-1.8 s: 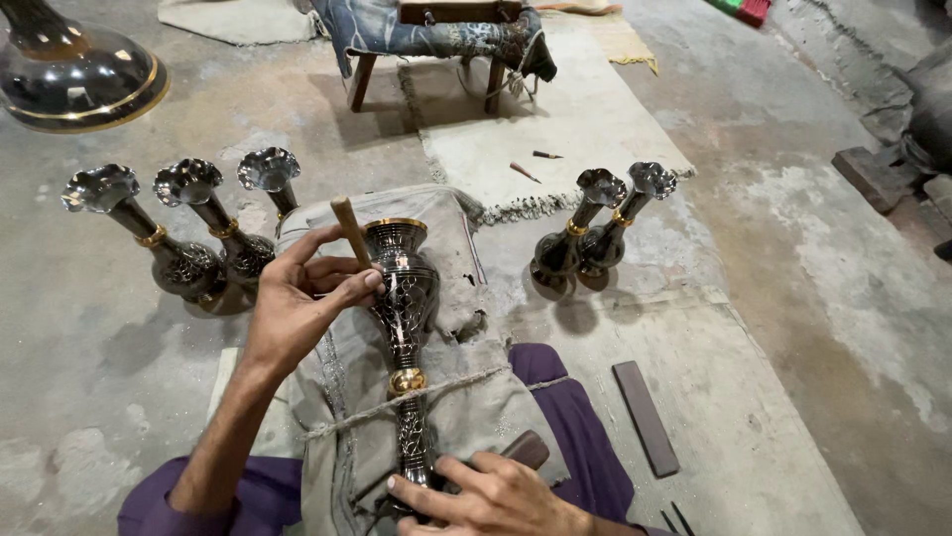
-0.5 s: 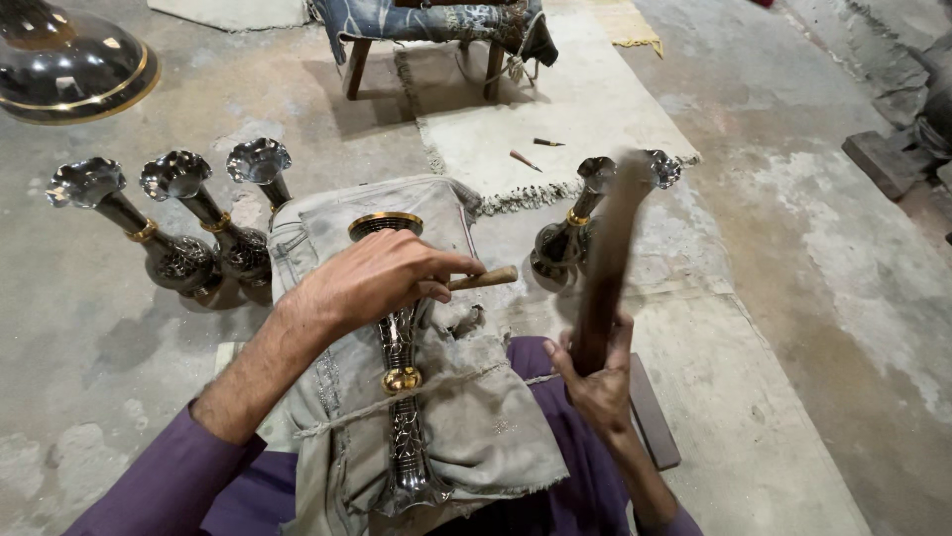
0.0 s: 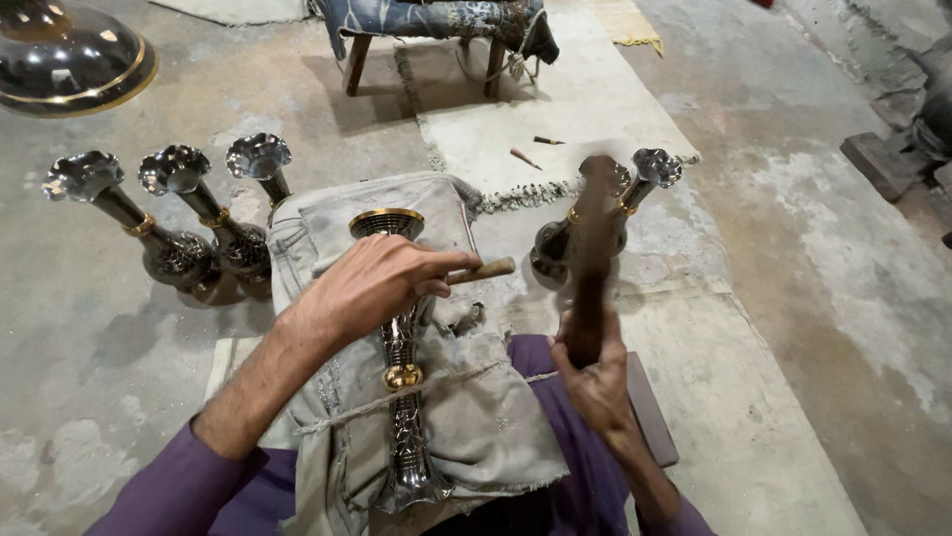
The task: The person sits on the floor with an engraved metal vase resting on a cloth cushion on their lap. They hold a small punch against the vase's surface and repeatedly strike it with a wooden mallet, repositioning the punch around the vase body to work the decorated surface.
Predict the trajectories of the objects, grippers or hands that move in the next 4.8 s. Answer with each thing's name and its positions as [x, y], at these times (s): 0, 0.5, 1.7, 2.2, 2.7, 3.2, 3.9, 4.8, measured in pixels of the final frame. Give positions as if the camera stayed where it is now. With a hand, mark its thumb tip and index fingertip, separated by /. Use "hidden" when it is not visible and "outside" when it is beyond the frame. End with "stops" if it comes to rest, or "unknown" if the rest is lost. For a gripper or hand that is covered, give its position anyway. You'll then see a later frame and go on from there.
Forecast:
small metal punch: [476, 272] [460, 260] hidden [387, 283] [394, 282] [401, 280] [434, 264] [463, 267]
long wooden mallet stick: [593, 262] [587, 223] [482, 269] [483, 230] [450, 276] [474, 250] [545, 211] [528, 244]
left hand: [449, 290]/[478, 259] [441, 288]/[456, 249] [404, 296]/[386, 275] [406, 292]/[384, 269] [399, 300]/[380, 279] [412, 289]/[404, 268] [424, 288]/[426, 248] [438, 294]/[457, 251]
right hand: [557, 342]/[570, 306] [562, 315]/[573, 275] [555, 272]/[524, 227] [572, 280]/[559, 215] [557, 276]/[519, 237] [554, 267]/[530, 215] [571, 267]/[565, 217] [561, 299]/[565, 264]

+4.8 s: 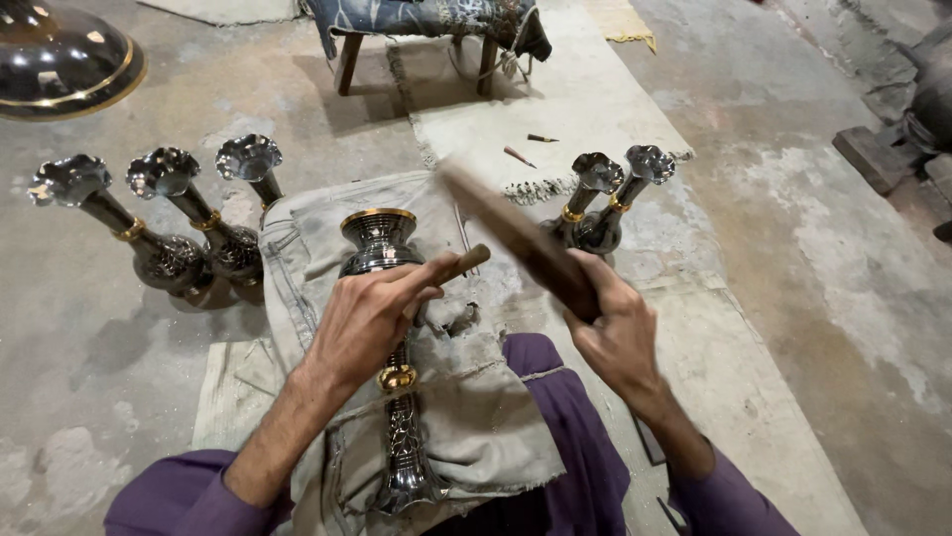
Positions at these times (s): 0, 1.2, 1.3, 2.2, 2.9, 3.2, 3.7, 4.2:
small metal punch: [458, 266] [471, 268] [473, 268] [437, 245] [374, 275] [381, 283] hidden hidden
long wooden mallet stick: [524, 243] [570, 249] [596, 250] [503, 223] [360, 227] [380, 235] [415, 257] [340, 249]
left hand: [433, 294]/[451, 251] [449, 283]/[475, 252] [450, 283]/[476, 256] [427, 272]/[432, 233] [398, 286]/[371, 258] [404, 292]/[378, 275] [396, 285]/[361, 268] [400, 289]/[369, 272]
right hand: [556, 297]/[561, 262] [541, 340]/[557, 314] [545, 340]/[560, 317] [560, 294]/[569, 254] [536, 248]/[494, 195] [518, 260]/[481, 213] [548, 251]/[503, 220] [519, 246]/[481, 204]

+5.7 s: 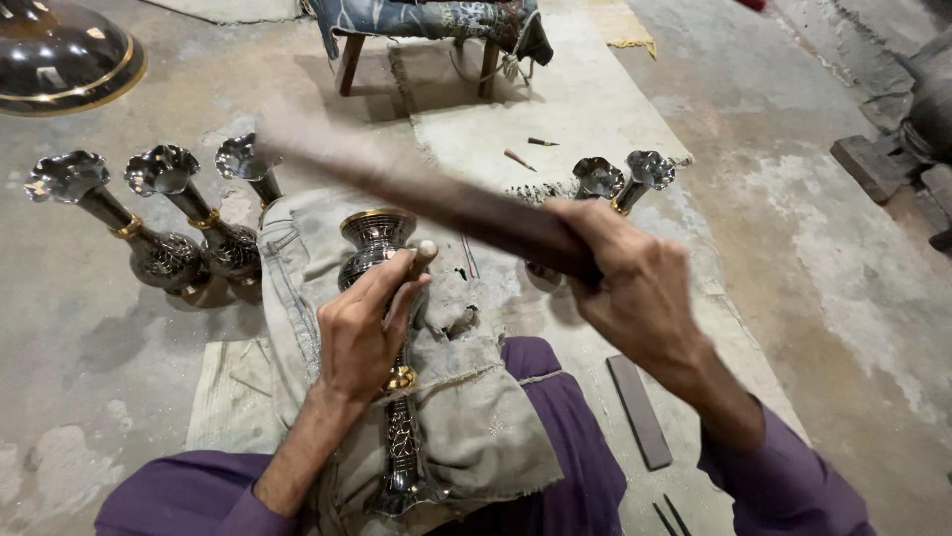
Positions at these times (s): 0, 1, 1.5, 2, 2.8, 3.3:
small metal punch: [419, 261] [364, 214] [459, 253] [470, 269] [472, 303] [480, 288]
long wooden mallet stick: [454, 201] [650, 264] [587, 279] [539, 288] [573, 335] [513, 324]
left hand: [423, 284]/[415, 249] [384, 252]/[362, 201] [432, 282]/[462, 241] [443, 291]/[470, 255] [434, 290]/[477, 284] [445, 288]/[485, 275]
right hand: [545, 260]/[542, 216] [545, 359]/[564, 342] [553, 351]/[562, 331] [536, 337]/[551, 320] [537, 337]/[548, 335] [525, 346]/[532, 315]

